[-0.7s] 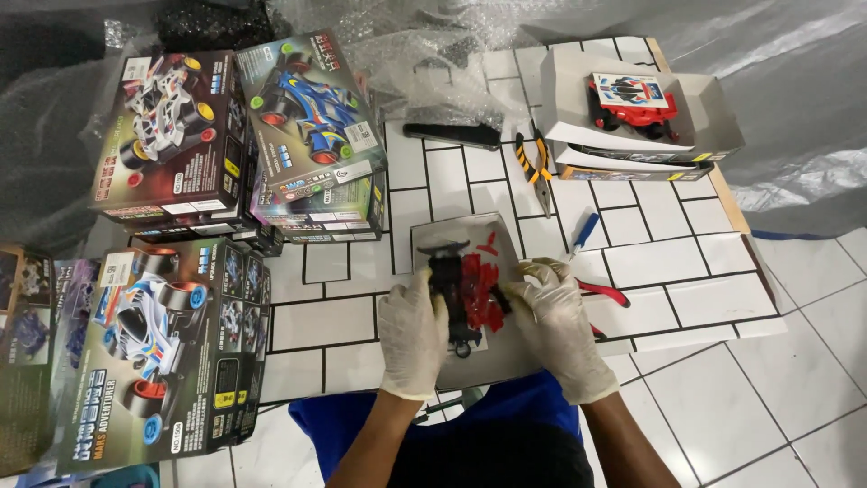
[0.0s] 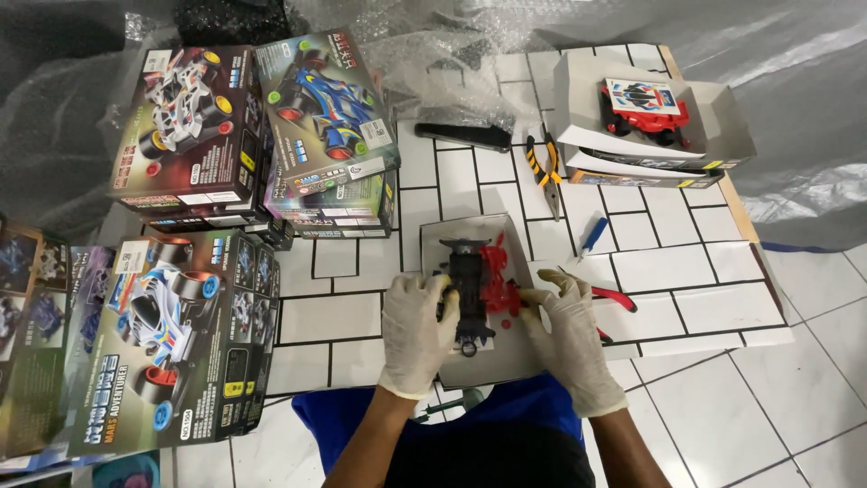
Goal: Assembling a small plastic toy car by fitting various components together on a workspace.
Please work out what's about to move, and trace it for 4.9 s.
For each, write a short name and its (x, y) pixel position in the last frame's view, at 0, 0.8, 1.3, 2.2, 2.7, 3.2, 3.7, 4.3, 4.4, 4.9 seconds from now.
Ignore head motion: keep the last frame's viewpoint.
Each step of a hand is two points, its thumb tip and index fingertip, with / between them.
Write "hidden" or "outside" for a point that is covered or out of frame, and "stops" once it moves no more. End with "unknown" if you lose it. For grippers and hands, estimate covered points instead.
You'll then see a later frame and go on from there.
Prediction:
grey cardboard box tray: (477, 301) (477, 301) (477, 301) (478, 299) (476, 305) (475, 301) (471, 304) (463, 319) stops
black toy car chassis: (467, 291) (467, 293) (467, 288) (474, 307) (473, 310) (474, 310) (468, 312) (455, 325) stops
red toy car body shell: (497, 279) (511, 273) (499, 264) (490, 274) (490, 280) (495, 279) (487, 282) (476, 301) (479, 302) (479, 310)
small black tire: (512, 327) (517, 364) (517, 364) (517, 360) (478, 357) (439, 355) (437, 371) (412, 377) (412, 377) hidden
left hand: (454, 296)/(448, 286) (471, 334)/(448, 301) (467, 328)/(438, 295) (434, 302)/(418, 282) (420, 286)/(423, 289) (420, 287)/(413, 284) (423, 274)/(426, 275) (415, 276)/(418, 266) (421, 280)/(419, 264) (429, 271)/(432, 259)
right hand: (521, 315)/(520, 297) (514, 313)/(517, 280) (510, 301)/(516, 263) (530, 307)/(532, 280) (528, 315)/(530, 293) (540, 309)/(536, 288) (533, 307)/(529, 288) (515, 290)/(518, 286) (533, 257)/(547, 243) (485, 230)/(478, 220)

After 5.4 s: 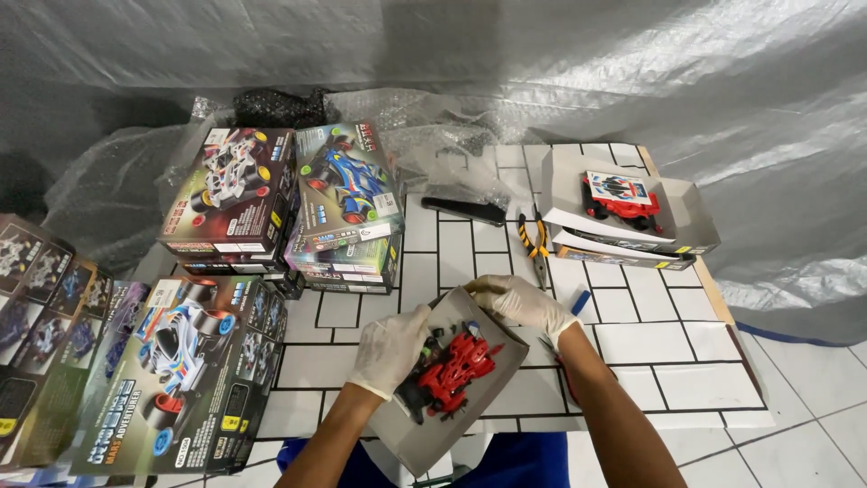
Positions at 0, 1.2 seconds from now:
left hand: (423, 327)/(427, 321) (441, 299)/(433, 300)

